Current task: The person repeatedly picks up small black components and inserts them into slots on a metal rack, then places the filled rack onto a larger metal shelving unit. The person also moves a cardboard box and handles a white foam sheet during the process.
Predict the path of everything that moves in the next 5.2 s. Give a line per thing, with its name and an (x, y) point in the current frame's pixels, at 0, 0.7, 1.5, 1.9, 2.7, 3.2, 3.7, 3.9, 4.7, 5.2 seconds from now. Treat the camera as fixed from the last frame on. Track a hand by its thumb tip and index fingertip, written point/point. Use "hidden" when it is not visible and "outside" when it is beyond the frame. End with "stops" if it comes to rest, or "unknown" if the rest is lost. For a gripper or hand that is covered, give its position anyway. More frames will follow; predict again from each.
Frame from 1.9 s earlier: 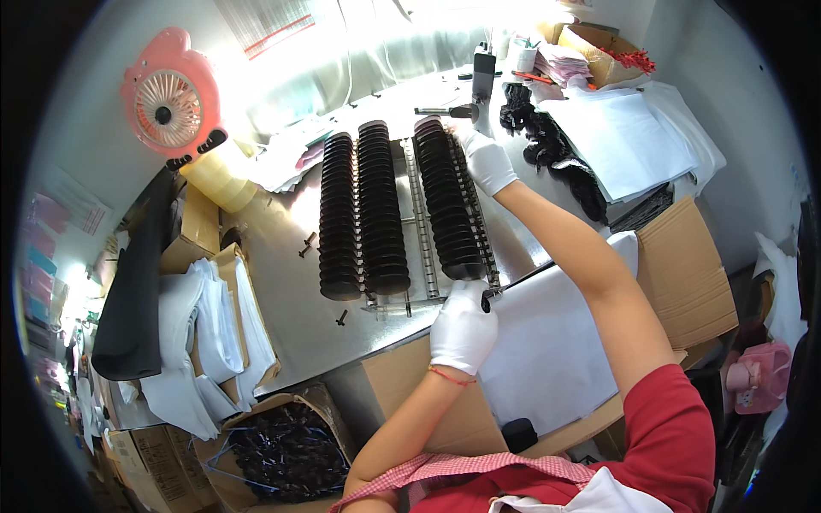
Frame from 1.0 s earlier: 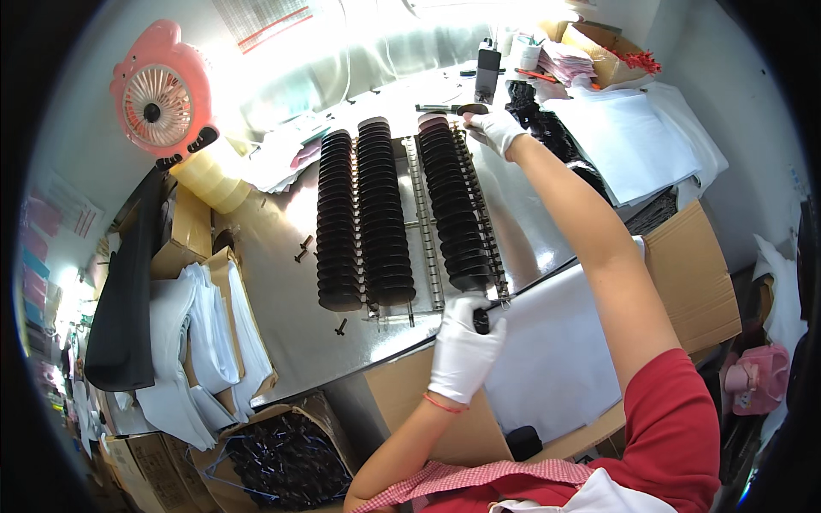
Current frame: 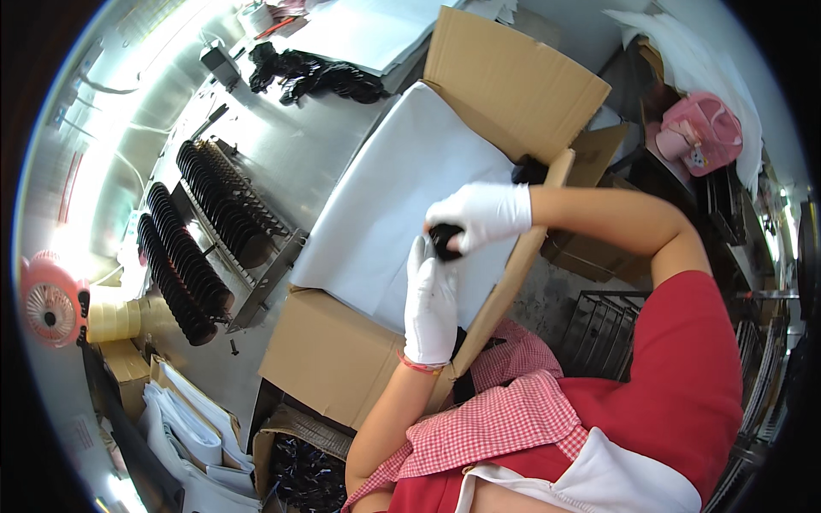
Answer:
small stack of dark lenses: (445, 240) (526, 178) (505, 190) stops
stack of dark lenses: (183, 248) (183, 248) (183, 248) (183, 248) (190, 248) (165, 293) (178, 230) (170, 242) (221, 336) (159, 230)
left hand: (422, 263)/(425, 239) (280, 329)/(268, 321) (255, 305)/(248, 299) (219, 344)/(223, 316) (289, 281)/(275, 266) (256, 279)/(242, 272) (285, 274)/(274, 270) (287, 283)/(282, 278) (223, 290)/(221, 285) (294, 284)/(285, 270)
right hand: (453, 252)/(435, 232) (505, 176)/(502, 157) (241, 280)/(211, 270) (233, 324)/(205, 321) (219, 251)/(204, 229) (197, 261)/(166, 272) (193, 229)/(184, 190) (198, 241)/(170, 229) (182, 242)/(184, 238) (178, 226)/(157, 221)

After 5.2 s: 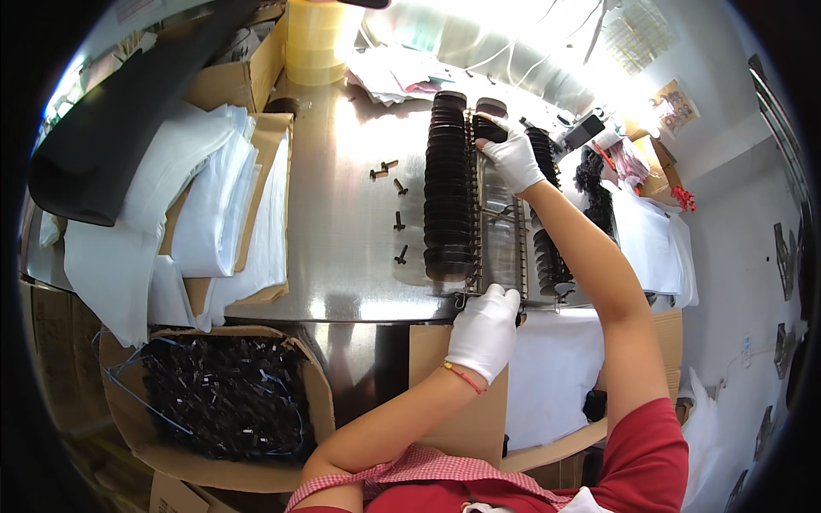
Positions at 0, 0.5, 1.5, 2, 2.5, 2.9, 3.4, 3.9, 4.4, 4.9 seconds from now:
stack of dark lenses: (490, 128) (534, 160) (590, 406) (591, 406) (596, 399) stops
small stack of dark lenses: hidden (511, 287) (535, 452) (529, 454) (522, 457) (491, 501) (420, 428) (502, 315) (513, 316) (505, 309)
single dark lens: hidden (513, 89) (566, 410) (557, 412) (537, 433) (520, 396) hidden hidden hidden hidden
left hand: (499, 314)/(508, 301) (532, 284)/(516, 243) (555, 429)/(548, 436) (547, 432)/(541, 440) (536, 437)/(535, 442) (503, 470)/(486, 483) (438, 424)/(453, 388) (515, 317)/(501, 288) (514, 314)/(510, 292) (518, 268)/(506, 242)
right hand: (477, 142)/(478, 114) (532, 171)/(520, 147) (585, 392)/(584, 383) (581, 396)/(591, 384) (541, 437)/(549, 429) (524, 406)/(526, 400) (530, 392)/(522, 374) (478, 117)/(487, 105) (490, 119)/(492, 116) (539, 186)/(530, 169)

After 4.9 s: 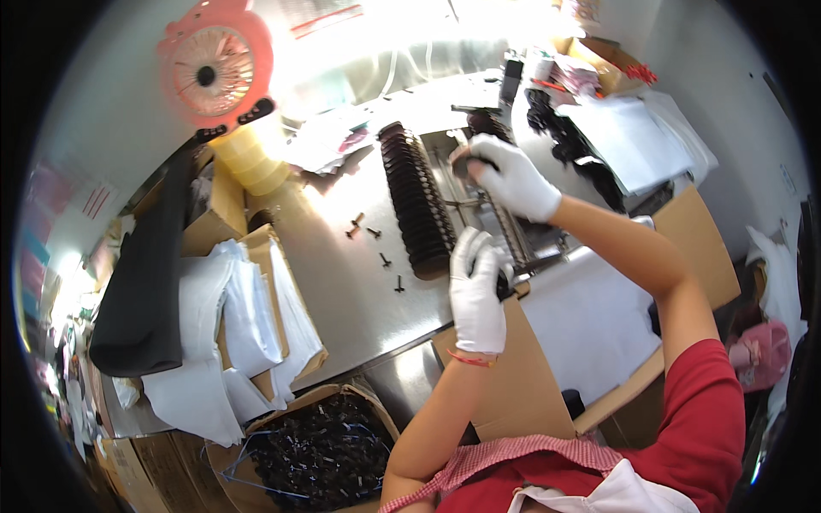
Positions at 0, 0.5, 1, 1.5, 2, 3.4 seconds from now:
small stack of dark lenses: (502, 285) (618, 311) (643, 302) hidden hidden hidden
stack of dark lenses: (413, 201) (413, 201) (413, 201) (407, 204) (451, 288) (496, 275)
left hand: (490, 246)/(476, 228) (597, 338)/(586, 300) (495, 306)/(509, 268) (426, 261)/(401, 242) (459, 291)/(444, 289) (481, 285)/(476, 290)
right hand: (471, 168)/(457, 159) (620, 321)/(612, 304) (636, 302)/(640, 299) (493, 294)/(488, 266) (510, 314)/(522, 252) (483, 296)/(485, 255)

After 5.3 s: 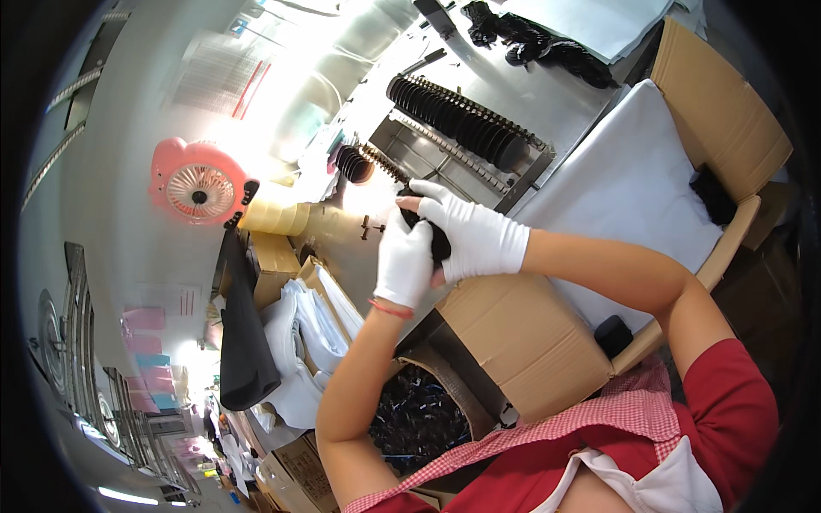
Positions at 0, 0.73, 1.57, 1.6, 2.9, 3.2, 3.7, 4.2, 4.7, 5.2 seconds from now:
stack of dark lenses: (430, 235) (472, 213) (479, 227) (481, 222) (608, 325) stops
stack of dark lenses: (457, 122) (457, 122) (457, 122) (457, 122) (457, 122) (457, 122) (457, 122) (428, 122) (434, 131) (454, 196)
left hand: (418, 216)/(414, 203) (363, 177)/(358, 177) (344, 168)/(323, 151) (348, 164)/(328, 147) (615, 321)/(607, 310) (613, 292)/(605, 302) (576, 233)/(562, 212) (503, 154)/(448, 142) (462, 177)/(449, 162) (460, 209)/(445, 196)
right hand: (432, 268)/(410, 198) (467, 245)/(445, 222) (484, 247)/(455, 213) (484, 247)/(456, 211) (638, 316)/(631, 301) (623, 337)/(621, 317) (589, 294)/(604, 278) (465, 242)/(466, 242) (429, 248)/(428, 247) (446, 234)/(433, 176)

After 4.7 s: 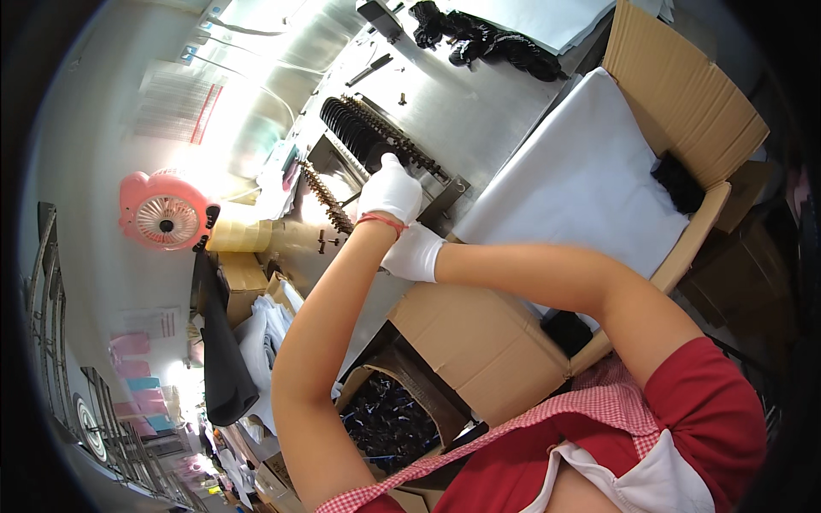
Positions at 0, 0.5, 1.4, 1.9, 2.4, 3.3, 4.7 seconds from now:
stack of dark lenses: (372, 147) (390, 214) (389, 224) (375, 217) (381, 209) (382, 201) (386, 184)
left hand: (405, 188)/(393, 174) (400, 223)/(388, 210) (382, 149)/(368, 145) (369, 204)/(380, 197) (356, 135)/(324, 127) (352, 135)/(344, 136) (343, 136)/(340, 141)
right hand: (382, 258)/(382, 258) (390, 249)/(372, 194) (401, 241)/(396, 220) (370, 236)/(356, 183) (390, 223)/(382, 204) (381, 213)/(382, 196) (379, 202)/(375, 163)

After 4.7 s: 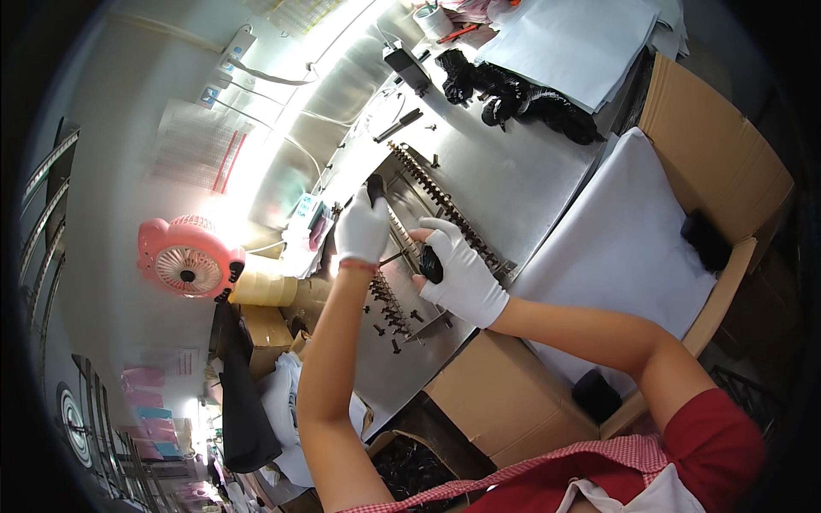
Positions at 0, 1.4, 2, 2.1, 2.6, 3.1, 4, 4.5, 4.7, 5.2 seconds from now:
metal slotted rack: (408, 246) (408, 246) (353, 273) (354, 327) (353, 451) (373, 505) (382, 478) (481, 435) (525, 411) (723, 454)
stack of dark lenses: (431, 263) (592, 377) (584, 381) (584, 381) (584, 381) (584, 381) (584, 381) (584, 381) (584, 381) hidden
thin metal rods: hidden hidden hidden hidden (502, 406) (470, 396) (636, 3) hidden hidden hidden
left hand: (379, 197)/(375, 201) (594, 344)/(588, 347) (494, 321)/(425, 319) (426, 350)/(324, 382) (363, 471)/(304, 458) outside/(337, 505) (385, 509)/(338, 481) (473, 477)/(437, 433) (502, 449)/(489, 392) unknown
right hand: (420, 275)/(417, 234) (482, 293)/(459, 286) (419, 319)/(411, 274) (411, 379)/(403, 299) (448, 408)/(470, 394) (362, 370)/(377, 372) unknown

